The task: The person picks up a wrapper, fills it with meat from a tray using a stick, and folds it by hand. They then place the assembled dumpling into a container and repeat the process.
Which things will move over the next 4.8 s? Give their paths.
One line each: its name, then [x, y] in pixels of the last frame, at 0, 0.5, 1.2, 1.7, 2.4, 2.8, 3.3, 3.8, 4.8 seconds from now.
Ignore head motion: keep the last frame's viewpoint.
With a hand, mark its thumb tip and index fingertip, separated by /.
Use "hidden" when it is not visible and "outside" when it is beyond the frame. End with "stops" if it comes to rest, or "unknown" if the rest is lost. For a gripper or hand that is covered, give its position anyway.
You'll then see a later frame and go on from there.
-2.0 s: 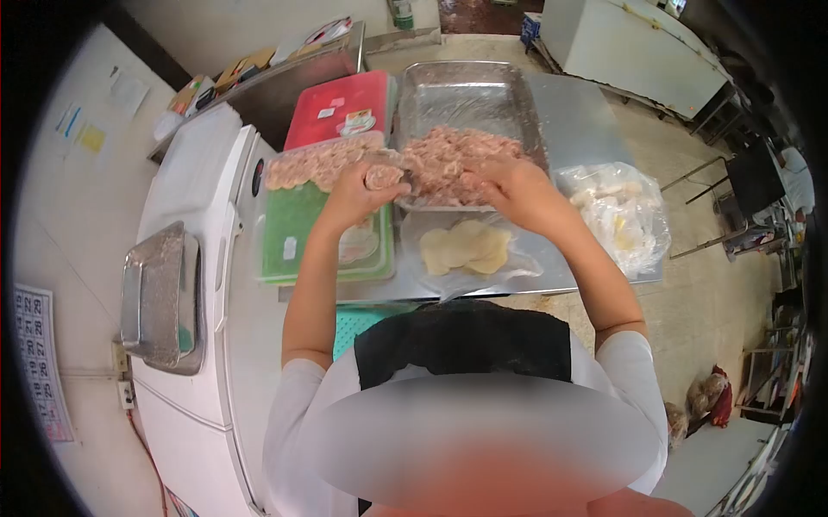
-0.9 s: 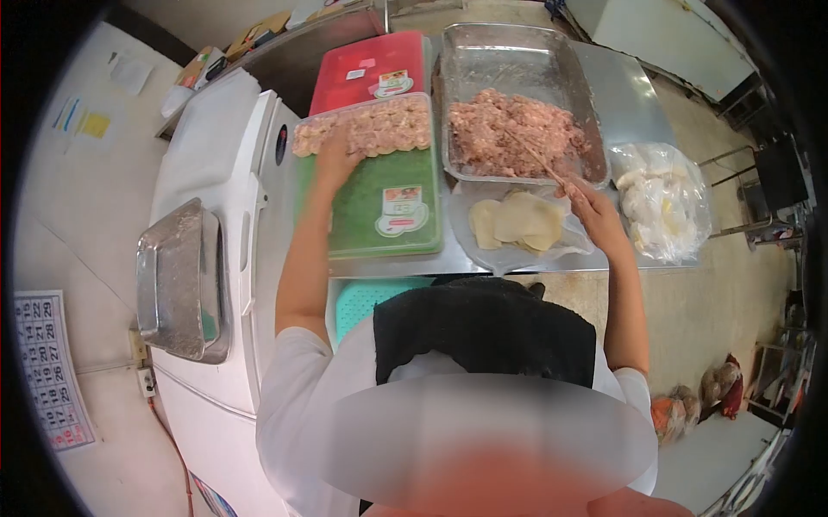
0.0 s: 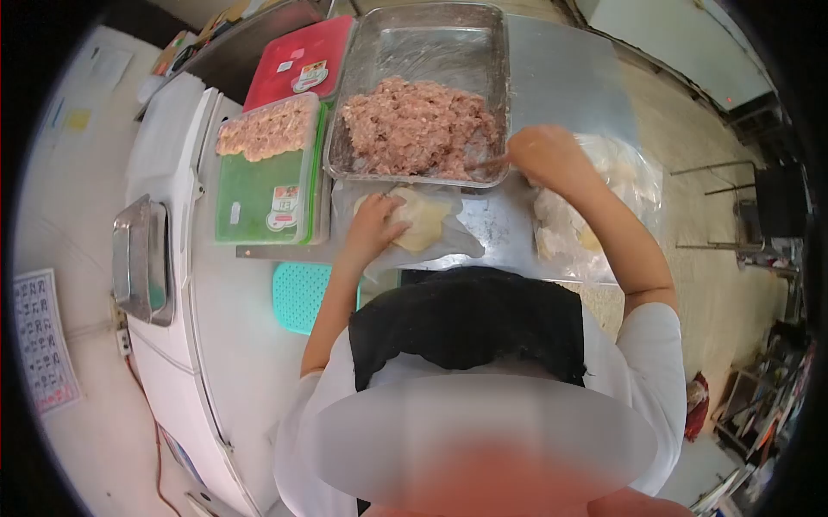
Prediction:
wooden filling stick: [492, 162] [451, 150] hidden hidden [424, 136] [430, 121] [453, 108] [451, 124] [397, 134]
round dumpling wrapper: hidden [387, 213] [340, 220] [342, 229] [356, 125] [373, 126] [392, 108] [398, 132] [349, 119]
left hand: [402, 217]/[400, 209] [372, 210]/[375, 209] [338, 214]/[350, 205] [353, 219]/[368, 211] [313, 118]/[354, 97] [331, 103]/[372, 91] [409, 112]/[384, 66] [412, 152]/[407, 129] [370, 133]/[370, 118]
right hand: [515, 155]/[518, 158] [467, 146]/[469, 146] [394, 173]/[402, 171] [403, 167]/[411, 166] [452, 150]/[452, 137] [464, 141]/[459, 131] [487, 117]/[490, 132] [478, 128]/[470, 119] [425, 155]/[421, 135]

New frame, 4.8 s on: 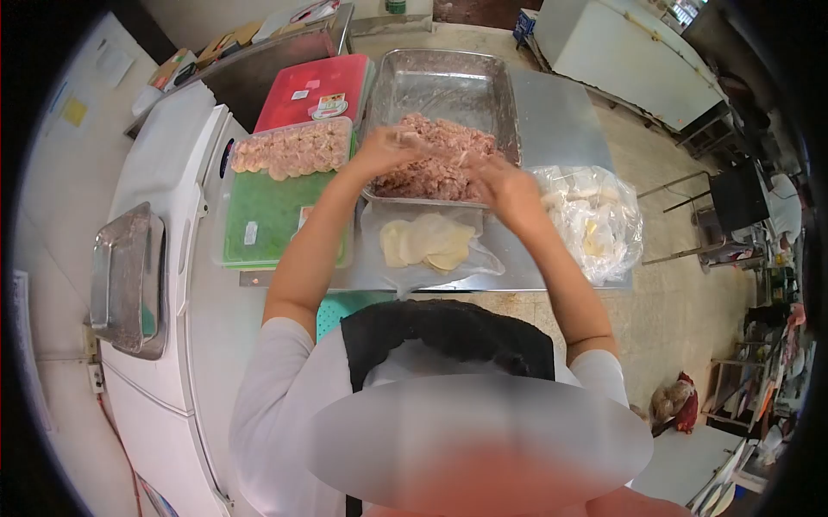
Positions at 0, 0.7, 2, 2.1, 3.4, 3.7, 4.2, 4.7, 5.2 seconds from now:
wooden filling stick: [455, 155] [412, 170] [490, 180] [486, 182] [505, 192] [502, 188] [502, 190] [464, 190] [476, 190]
round dumpling wrapper: [406, 140] [343, 166] [263, 174] [263, 174] hidden hidden hidden hidden hidden
round dumpling wrapper: hidden hidden hidden hidden [434, 224] [447, 217] [477, 224] [436, 222] [427, 211]
left hand: [421, 156]/[414, 144] [366, 181]/[357, 153] [300, 187]/[290, 162] [336, 198]/[329, 176] [433, 237]/[426, 233] [460, 227]/[458, 218] [482, 225]/[478, 217] [431, 219]/[429, 212] [419, 206]/[420, 198]
right hand: [480, 175]/[476, 158] [445, 183]/[441, 168] [508, 190]/[517, 194] [509, 189]/[518, 191] [519, 200]/[519, 203] [524, 188]/[526, 189] [511, 189]/[524, 193] [474, 192]/[486, 193] [481, 191]/[486, 194]

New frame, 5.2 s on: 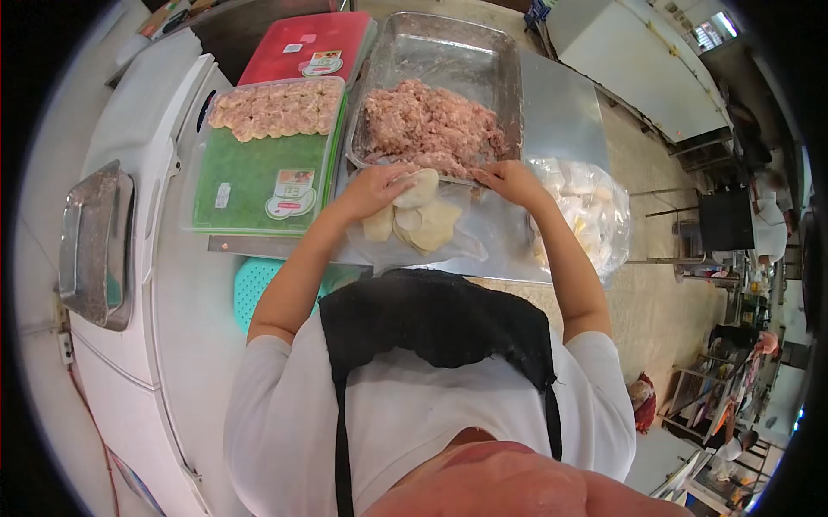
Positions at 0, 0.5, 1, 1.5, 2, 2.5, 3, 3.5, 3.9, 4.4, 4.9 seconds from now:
wooden filling stick: [471, 172] [499, 143] [457, 137] [496, 130] [498, 159] [476, 142] [454, 150] [314, 159] [410, 159] [442, 172] [524, 119]
round dumpling wrapper: [417, 189] [407, 132] [407, 131] [425, 113] [456, 144] [422, 139] [393, 144] [280, 148] [218, 142] [227, 134] hidden
left hand: [409, 182]/[411, 173] [390, 123]/[401, 114] [367, 103]/[404, 99] [416, 99]/[423, 90] [467, 163]/[468, 129] [440, 149]/[425, 126] [407, 167]/[397, 139] [304, 171]/[297, 140] [231, 154]/[219, 132] [239, 139]/[223, 105] [412, 204]/[420, 175]
right hand: [477, 174]/[481, 177] [498, 153]/[493, 154] [490, 163]/[489, 160] [521, 143]/[512, 141] [513, 165]/[499, 157] [506, 152]/[498, 143] [485, 165]/[476, 145] [360, 182]/[360, 161] [430, 190]/[431, 179] [460, 196]/[459, 196] [544, 113]/[547, 115]

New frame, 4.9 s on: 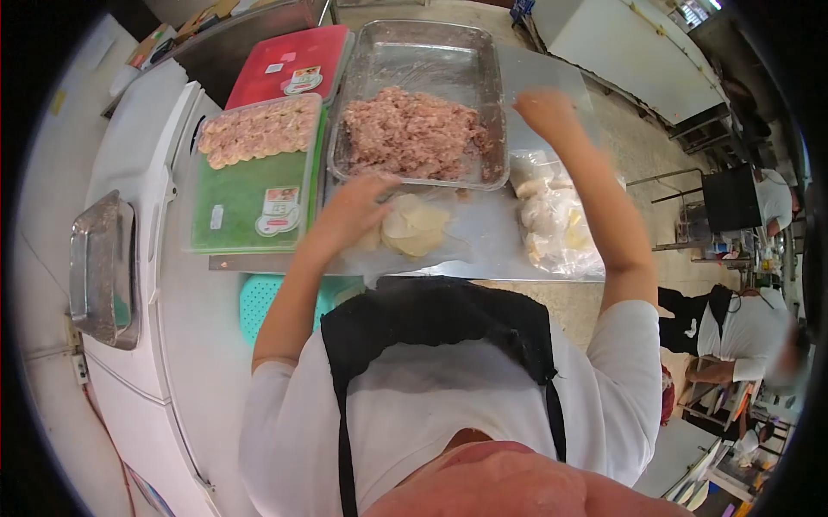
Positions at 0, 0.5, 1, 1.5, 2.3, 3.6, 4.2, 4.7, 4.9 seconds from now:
wooden filling stick: [502, 114] [493, 176] [491, 165] [486, 175] [473, 174] [449, 128] [456, 131] [459, 140] [414, 156]
round dumpling wrapper: hidden [422, 207] [402, 204] [345, 188] [341, 178] [369, 121] [385, 145] [387, 153] [356, 164]
left hand: [390, 212]/[395, 182] [426, 215]/[423, 208] [396, 197]/[395, 193] [344, 183]/[345, 173] [334, 170]/[339, 154] [379, 121]/[379, 100] [409, 153]/[393, 144] [412, 171]/[407, 130] [373, 183]/[366, 151]
right hand: [522, 105]/[526, 107] [517, 171]/[517, 172] [514, 154]/[516, 155] [505, 172]/[508, 176] [485, 173]/[497, 175] [475, 135]/[472, 136] [480, 139]/[473, 127] [491, 160]/[484, 156] [450, 162]/[446, 151]

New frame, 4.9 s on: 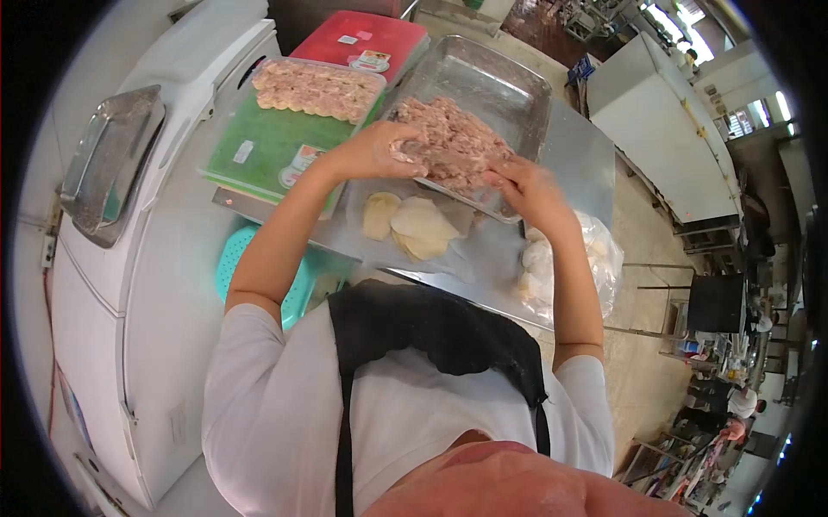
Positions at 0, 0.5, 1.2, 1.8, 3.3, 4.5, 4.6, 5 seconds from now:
wooden filling stick: [461, 163] [319, 140] [424, 163] [406, 164] [396, 179] [354, 184] [347, 184] [437, 208]
round dumpling wrapper: [406, 150] [292, 130] [248, 93] [239, 100] [277, 95] hidden hidden hidden
left hand: [416, 172]/[419, 143] [307, 158]/[310, 136] [255, 96]/[251, 81] [240, 104]/[237, 89] [273, 109]/[277, 83] [260, 133]/[271, 114] [270, 146]/[282, 128] [354, 232]/[370, 220]
right hand: [491, 180]/[490, 170] [350, 161]/[354, 144] [428, 184]/[435, 176] [406, 188]/[412, 185] [399, 211]/[406, 201] [363, 212]/[372, 204] [364, 215]/[373, 203] [443, 235]/[449, 228]

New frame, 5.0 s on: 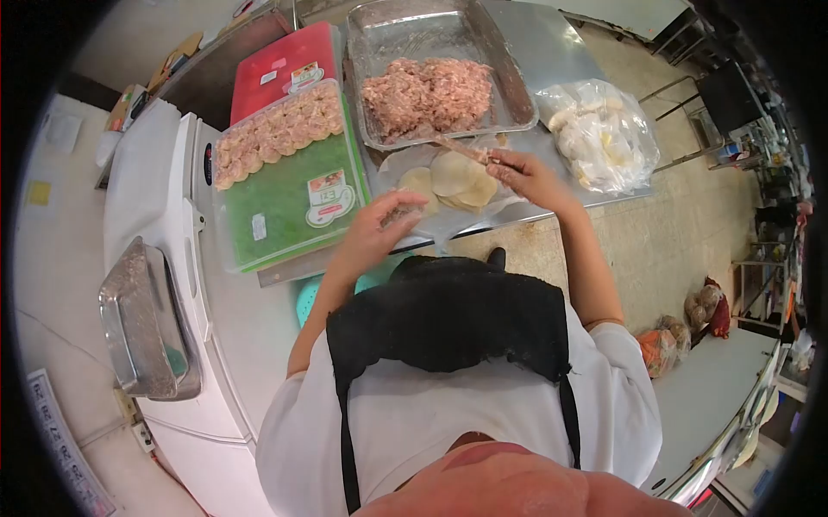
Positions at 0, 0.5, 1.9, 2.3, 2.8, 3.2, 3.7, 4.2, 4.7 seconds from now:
wooden filling stick: [468, 153] [519, 130] [497, 92] [487, 122] [490, 101] [488, 110] [491, 123] [465, 124] [467, 85]
round dumpling wrapper: hidden hidden [435, 184] [412, 179] [441, 173] [432, 168] [410, 165] [419, 169] [436, 98]
left hand: [416, 220]/[421, 201] [467, 182]/[461, 168] [440, 195]/[430, 173] [411, 191]/[400, 179] [455, 176]/[437, 159] [435, 175]/[430, 174] [400, 158]/[407, 156] [413, 162]/[411, 154] [395, 88]/[415, 72]
right hand: [492, 172]/[489, 163] [544, 143]/[534, 137] [516, 83]/[521, 84] [500, 120]/[503, 122] [514, 94]/[520, 94] [502, 104]/[505, 104] [502, 111]/[509, 110] [475, 123]/[485, 123] [482, 90]/[478, 96]

